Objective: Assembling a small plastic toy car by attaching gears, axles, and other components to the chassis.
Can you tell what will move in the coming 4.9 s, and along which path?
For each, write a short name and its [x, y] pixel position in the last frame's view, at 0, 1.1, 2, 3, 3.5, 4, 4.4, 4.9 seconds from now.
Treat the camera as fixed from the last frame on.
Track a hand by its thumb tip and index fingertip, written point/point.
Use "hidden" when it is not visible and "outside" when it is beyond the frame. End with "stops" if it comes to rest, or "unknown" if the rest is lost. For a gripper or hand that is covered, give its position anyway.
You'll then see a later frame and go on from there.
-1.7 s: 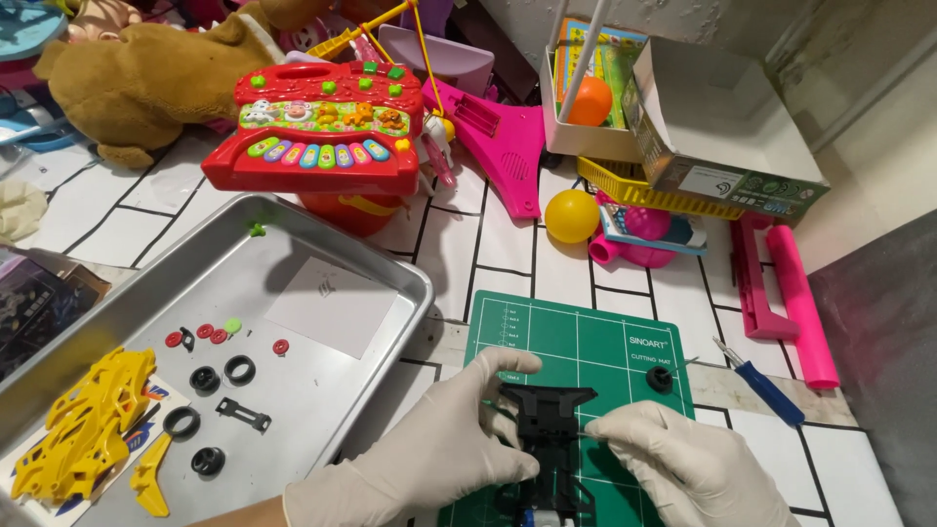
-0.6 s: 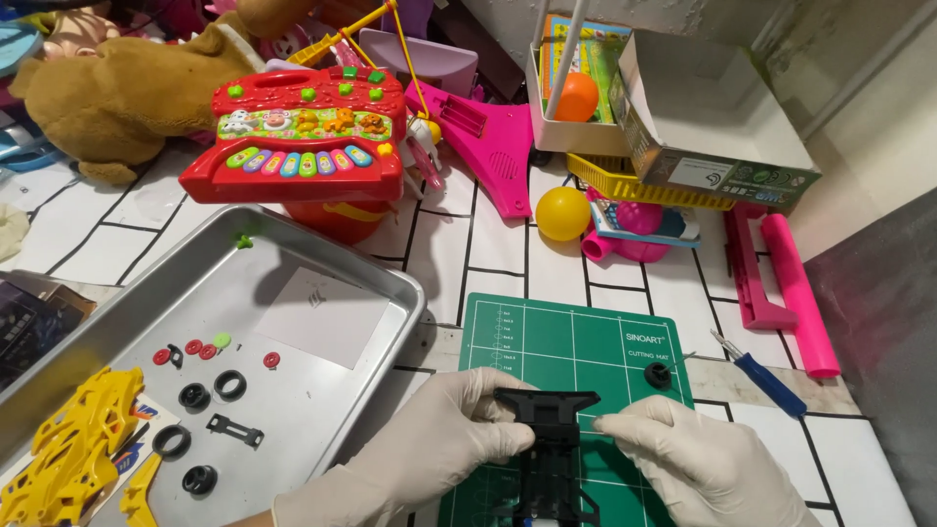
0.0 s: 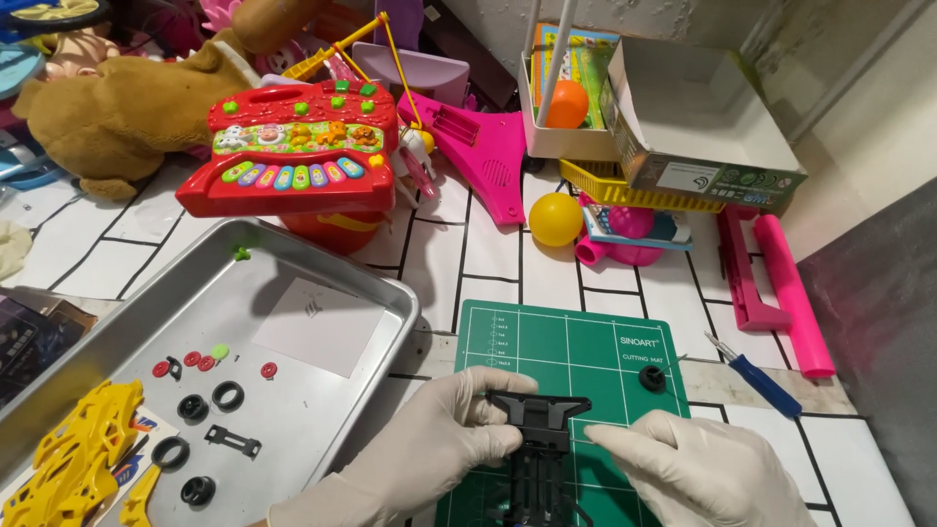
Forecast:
black toy car chassis: [540, 457] [546, 446] [548, 440] [554, 435] [556, 432] stops
black wheel with tire: hidden [627, 431] [612, 420] [618, 424] [620, 423] [620, 418] [619, 422] [615, 425]
left hand: [516, 439]/[534, 391] [533, 453]/[537, 406] [535, 448]/[536, 413] [538, 446]/[534, 409] [530, 435]/[531, 406] [530, 434]/[531, 405] [533, 436]/[532, 410] [526, 416]/[522, 411]
right hand: [621, 452]/[592, 425] [610, 458]/[595, 413] [592, 442]/[597, 401] [600, 444]/[605, 405] [605, 439]/[614, 399] [612, 443]/[619, 404] [607, 444]/[619, 410] [604, 451]/[614, 411]

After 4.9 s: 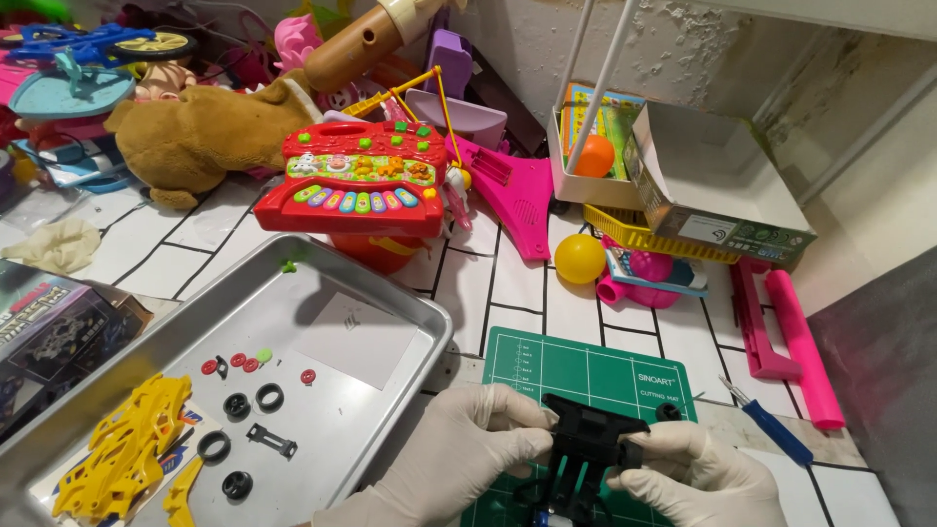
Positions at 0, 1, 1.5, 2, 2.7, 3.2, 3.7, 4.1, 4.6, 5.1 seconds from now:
black toy car chassis: [580, 458] [583, 464] [595, 470] [584, 459] [593, 470] stops
left hand: [550, 437]/[547, 431] [551, 442]/[556, 444] [559, 458]/[555, 457] [549, 435]/[547, 449] [557, 451]/[553, 462] [563, 460]/[553, 450] [493, 414]/[458, 407] [209, 383]/[232, 337] [216, 347]/[246, 325] [212, 367]/[237, 357]
right hand: [618, 482]/[629, 443] [613, 464]/[599, 407] [604, 463]/[593, 409] [600, 478]/[585, 408] [588, 468]/[569, 413] [589, 468]/[577, 391] [589, 472]/[576, 404] stops

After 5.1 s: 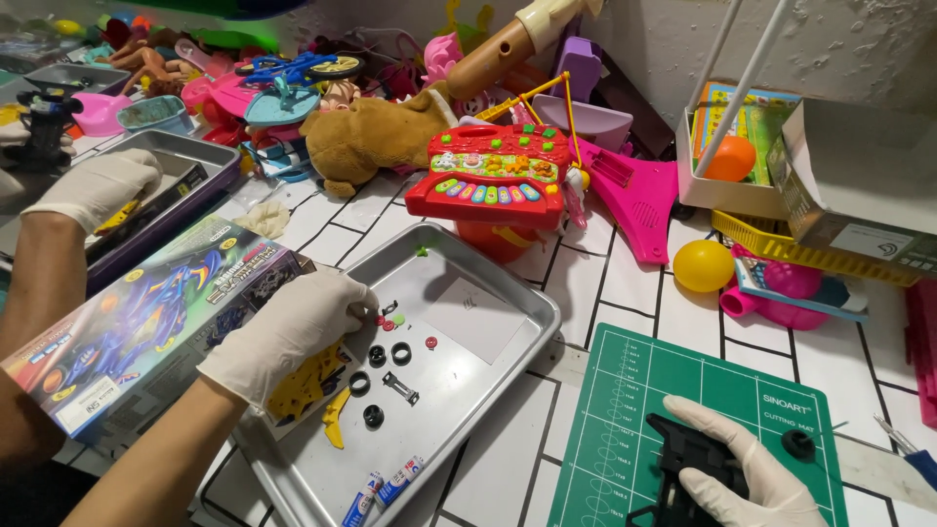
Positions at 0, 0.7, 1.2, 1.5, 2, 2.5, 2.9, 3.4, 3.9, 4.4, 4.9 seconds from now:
black wheel hub: [378, 354] [377, 357] [371, 335] [372, 335] [373, 334] [370, 341] [370, 337] hidden hidden hidden hidden
black tire ring: [401, 353] [401, 353] [401, 353] [401, 353] [401, 353] [401, 353] [401, 353] [390, 340] [366, 336] [390, 350] [390, 350]
black tire ring: [359, 382] [359, 382] [359, 382] [359, 382] [359, 382] [359, 382] [359, 382] [359, 382] [359, 382] [359, 382] [366, 359]
left hand: [357, 321]/[374, 317] [367, 374]/[394, 352] [368, 349]/[380, 337] [368, 338]/[378, 334] [377, 334]/[379, 329] [361, 331]/[363, 338] [367, 326]/[375, 329] [387, 354]/[391, 326] [367, 350]/[373, 328] [377, 363]/[385, 343] [352, 369]/[383, 353]

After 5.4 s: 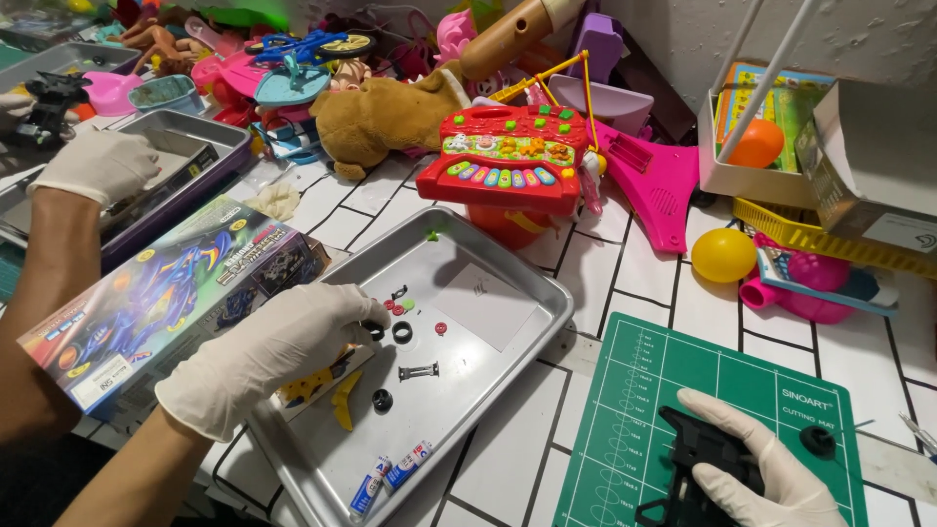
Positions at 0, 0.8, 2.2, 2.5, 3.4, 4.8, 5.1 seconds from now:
black wheel hub: [382, 400] [381, 398] [377, 397] [375, 391] [366, 387] [382, 405] [382, 405]
black tire ring: [373, 331] [383, 350] stops
left hand: [369, 344]/[387, 327] [367, 409]/[382, 407] [362, 408]/[388, 400] [368, 405]/[381, 391] [360, 405]/[376, 383] [397, 373]/[402, 377] [393, 312]/[407, 305]

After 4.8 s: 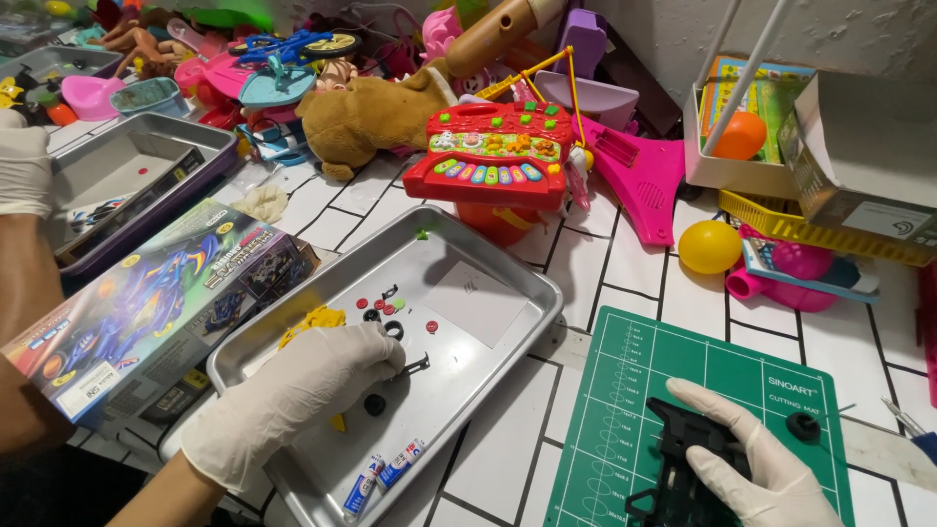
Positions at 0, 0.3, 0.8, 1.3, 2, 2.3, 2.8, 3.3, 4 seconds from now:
yellow car body shell: [313, 325] [313, 325] [313, 325] [313, 325] [313, 325] [313, 325] [312, 352] [313, 351] hidden
left hand: [387, 373]/[392, 377] [381, 312]/[395, 305] [395, 305]/[403, 310] [366, 281]/[370, 293] [356, 285]/[360, 285] [354, 278]/[366, 282] [321, 374]/[327, 310] [327, 366]/[300, 340] [350, 355]/[365, 310]

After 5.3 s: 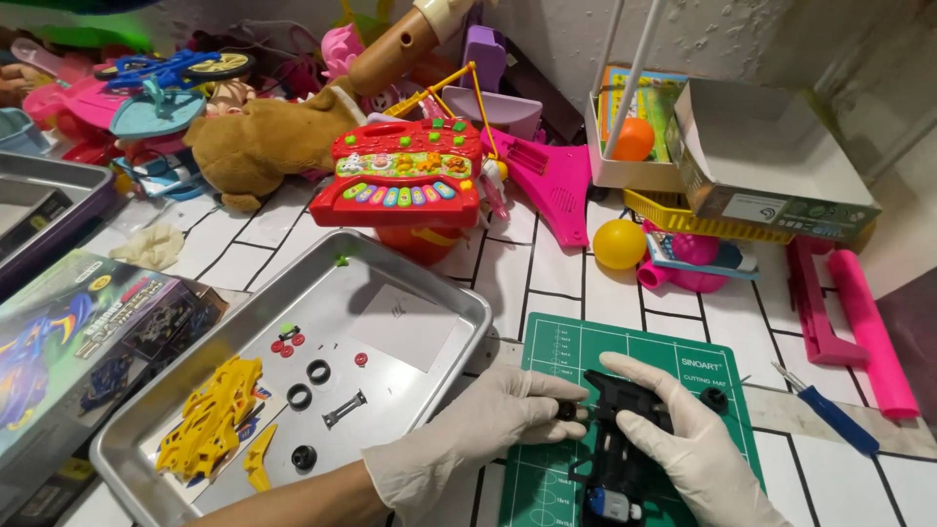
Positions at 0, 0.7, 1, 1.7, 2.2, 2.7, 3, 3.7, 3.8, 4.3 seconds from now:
black toy car chassis: [622, 436] [619, 450] [618, 453] [620, 454] [626, 458] [625, 457] [625, 460] stops
black wheel hub: [567, 410] [572, 418] [573, 419] [577, 425] [578, 429] [578, 425] [579, 429] [578, 431] [578, 431] hidden
left hand: [557, 406]/[585, 393] [573, 429]/[582, 405] [575, 429]/[580, 408] [579, 445]/[576, 414] [578, 449]/[587, 416] [577, 440]/[580, 411] [581, 450]/[585, 414] [582, 451]/[586, 420] [582, 446]/[584, 418] [573, 451]/[582, 427]
right hand: [619, 408]/[603, 358] [614, 420]/[595, 370] [615, 425]/[595, 373] [616, 424]/[594, 375] [620, 422]/[592, 383] [622, 425]/[597, 384] [620, 426]/[597, 384] [621, 431]/[596, 389] stops

